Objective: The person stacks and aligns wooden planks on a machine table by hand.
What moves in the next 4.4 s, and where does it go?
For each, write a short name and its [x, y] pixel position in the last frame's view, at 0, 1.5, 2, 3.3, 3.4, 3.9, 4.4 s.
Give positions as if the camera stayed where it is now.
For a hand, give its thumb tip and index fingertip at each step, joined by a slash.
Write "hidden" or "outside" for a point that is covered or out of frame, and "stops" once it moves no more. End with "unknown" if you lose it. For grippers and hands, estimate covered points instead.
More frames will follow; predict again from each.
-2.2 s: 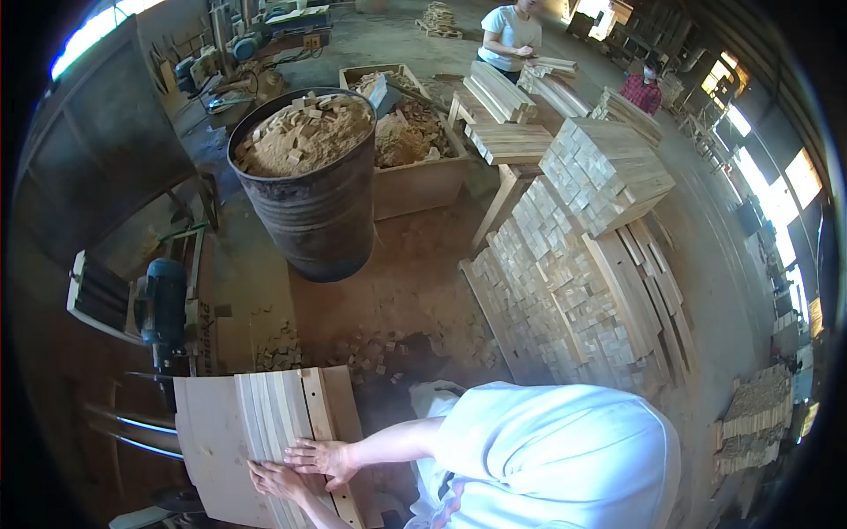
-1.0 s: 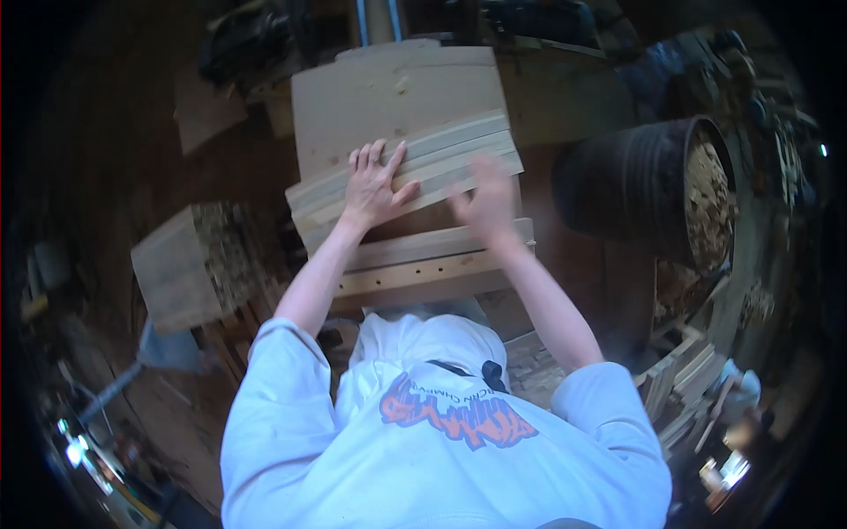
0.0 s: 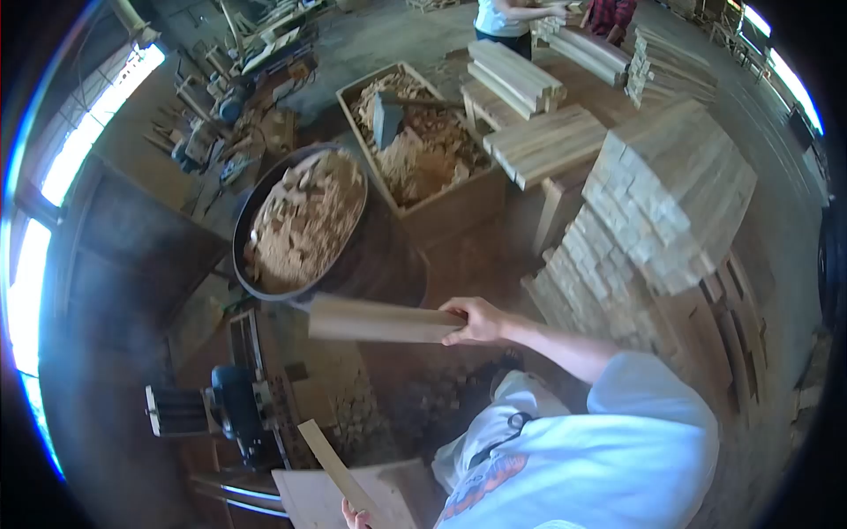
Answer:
bunch of wooden planks: [341, 476] [545, 107] [547, 111] hidden hidden hidden hidden
small bunch of wooden planks: [390, 321] [575, 137] [573, 139] hidden hidden hidden hidden
left hand: [365, 510]/[344, 488] [548, 120]/[543, 104] [548, 124]/[549, 109] [615, 448]/[617, 444] [619, 491]/[621, 487] outside outside
right hand: [446, 346]/[441, 317] [562, 133]/[582, 143] [564, 130]/[581, 143] outside outside outside outside

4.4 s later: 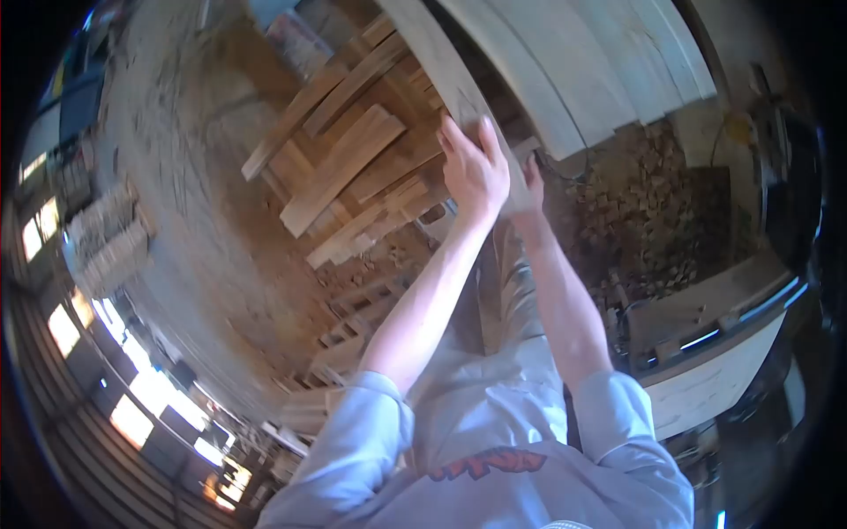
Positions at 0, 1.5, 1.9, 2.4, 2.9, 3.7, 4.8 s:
stack of wooden planks: [457, 93] outside [675, 517] [683, 457] [692, 486] stops
wooden plank: hidden hidden hidden [658, 454] [650, 435] [639, 431] [639, 431]
left hand: [487, 122]/[447, 115] outside [677, 507]/[693, 502] [698, 422]/[715, 406] [669, 400]/[666, 385] [682, 390]/[680, 373] [693, 398]/[695, 368]
right hand: [526, 157]/[501, 152] [622, 505]/[632, 469] [662, 473]/[667, 435] [650, 472]/[641, 450] [642, 460]/[638, 449] [645, 454]/[642, 443] [673, 445]/[669, 432]

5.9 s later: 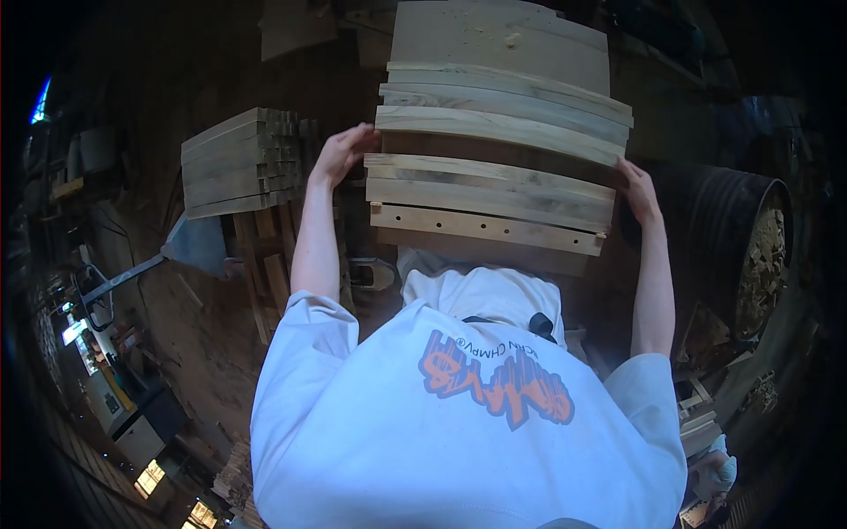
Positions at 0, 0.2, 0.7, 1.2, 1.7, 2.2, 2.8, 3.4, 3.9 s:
stack of wooden planks: [503, 106] [503, 106] [489, 172] [490, 174] [490, 174] [490, 174] [491, 165] stops
wooden plank: [503, 128] [500, 130] [492, 146] stops
wooden plank: [504, 102] [504, 102] [504, 102] [500, 103] [496, 112] [497, 119] [496, 126] stops
left hand: [362, 127]/[373, 127] [373, 123]/[378, 125] [369, 150]/[374, 148] [379, 101]/[382, 102] [376, 102]/[381, 108] [374, 120]/[379, 124] [372, 125]/[376, 122] [373, 103]/[380, 105] [388, 71]/[387, 80]
right hand: [621, 158]/[610, 157] [616, 156]/[609, 156] [609, 176]/[604, 172] [615, 131]/[608, 137] [610, 150]/[610, 152] [621, 158]/[615, 155] [614, 161]/[609, 159] [617, 141]/[608, 146] [628, 103]/[619, 108]

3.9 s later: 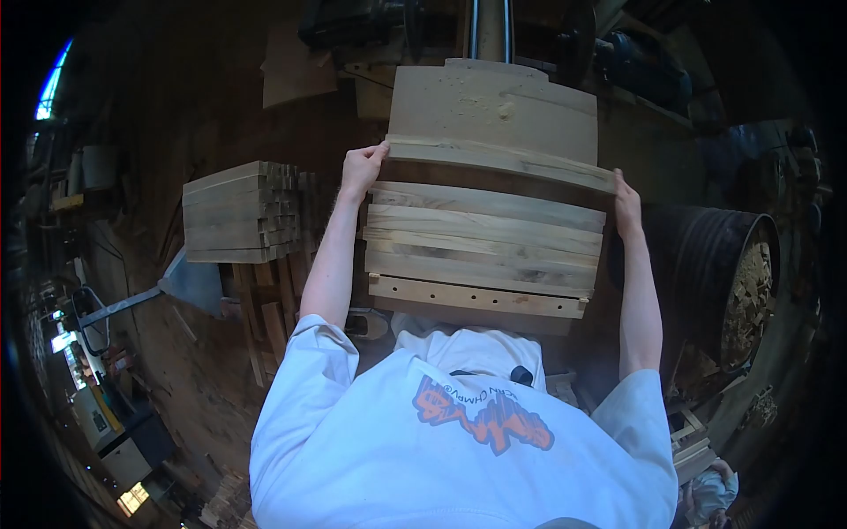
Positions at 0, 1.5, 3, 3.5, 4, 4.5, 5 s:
sliding saw table with wooden fence: [490, 185] [491, 189] outside outside [499, 19] [492, 152] [503, 192]
stack of wooden planks: [484, 235] [480, 224] outside outside [502, 30] [489, 183] [484, 204]
small bunch of wooden planks: hidden hidden hidden hidden hidden [484, 218] [478, 267]
left hand: [386, 144]/[385, 150] [503, 198]/[488, 164] outside outside [510, 7]/outside [507, 154]/[502, 119] [498, 199]/[493, 163]
right hand: [614, 170]/[606, 173] [455, 278]/[476, 262] [480, 9]/[492, 1] outside [473, 56]/[501, 36] [458, 230]/[491, 199] [569, 185]/[602, 192]

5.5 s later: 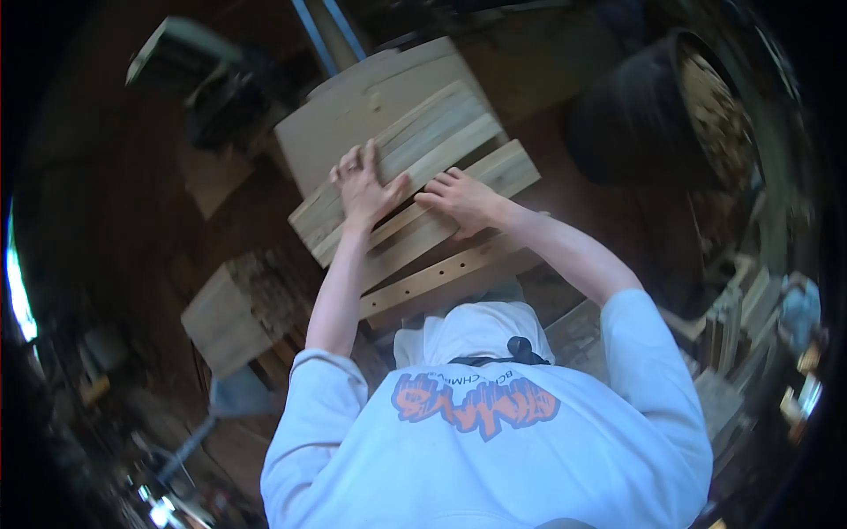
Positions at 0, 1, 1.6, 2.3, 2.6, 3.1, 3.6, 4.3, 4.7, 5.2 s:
stack of wooden planks: [394, 172] [716, 279] [762, 345] [751, 358] [751, 362] [752, 378] hidden hidden hidden hidden
small bunch of wooden planks: [443, 216] [740, 344] [736, 362] [736, 371] [741, 377] [738, 379] hidden hidden hidden hidden
stack of wooden planks: hidden hidden hidden hidden hidden hidden hidden [239, 385] [242, 360] [270, 364]
left hand: [404, 178]/[372, 142] [684, 279]/[684, 242] [751, 337]/[753, 329] [736, 346]/[746, 341] [738, 344]/[749, 346] [694, 366]/[693, 369] [589, 411]/[586, 415] [295, 401]/[296, 401] [244, 352]/[256, 358] [300, 361]/[303, 369]
right hand: [455, 235]/[425, 198] [723, 348]/[728, 344] [732, 359]/[722, 361] [725, 364]/[717, 363] [733, 357]/[719, 361] [687, 344]/[669, 344] [532, 400]/[530, 390] [294, 311]/[308, 314] [278, 294]/[283, 299] [304, 330]/[320, 335]

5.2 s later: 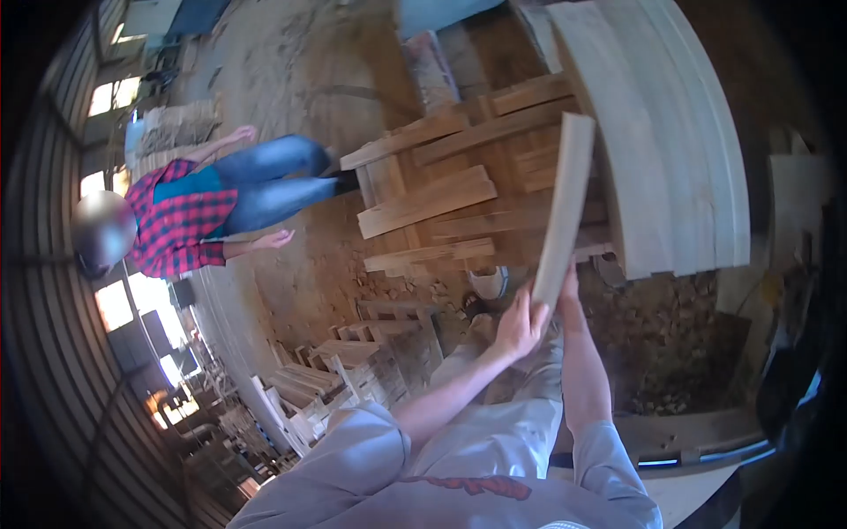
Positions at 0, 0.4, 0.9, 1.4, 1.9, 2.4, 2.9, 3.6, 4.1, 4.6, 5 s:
stack of wooden planks: [559, 225] [519, 321] [395, 494] outside outside outside outside stops
wooden plank: hidden hidden hidden hidden hidden outside [583, 523] [569, 516] stops
wooden plank: hidden hidden hidden hidden hidden hidden [610, 506] [610, 506] [601, 507] [587, 507] [588, 510]
left hand: [546, 307]/[527, 281] [507, 390]/[489, 354] [391, 496]/[378, 493] outside outside outside/[655, 521] [610, 488]/[613, 474] [601, 491]/[605, 475] [627, 492]/[628, 480] [616, 495]/[621, 483] [627, 489]/[631, 473]
right hand: [575, 252]/[554, 253] [572, 310]/[553, 302] [516, 479]/[516, 450] outside/[518, 525] outside/[599, 528] outside/[576, 527] outside outside outside outside outside

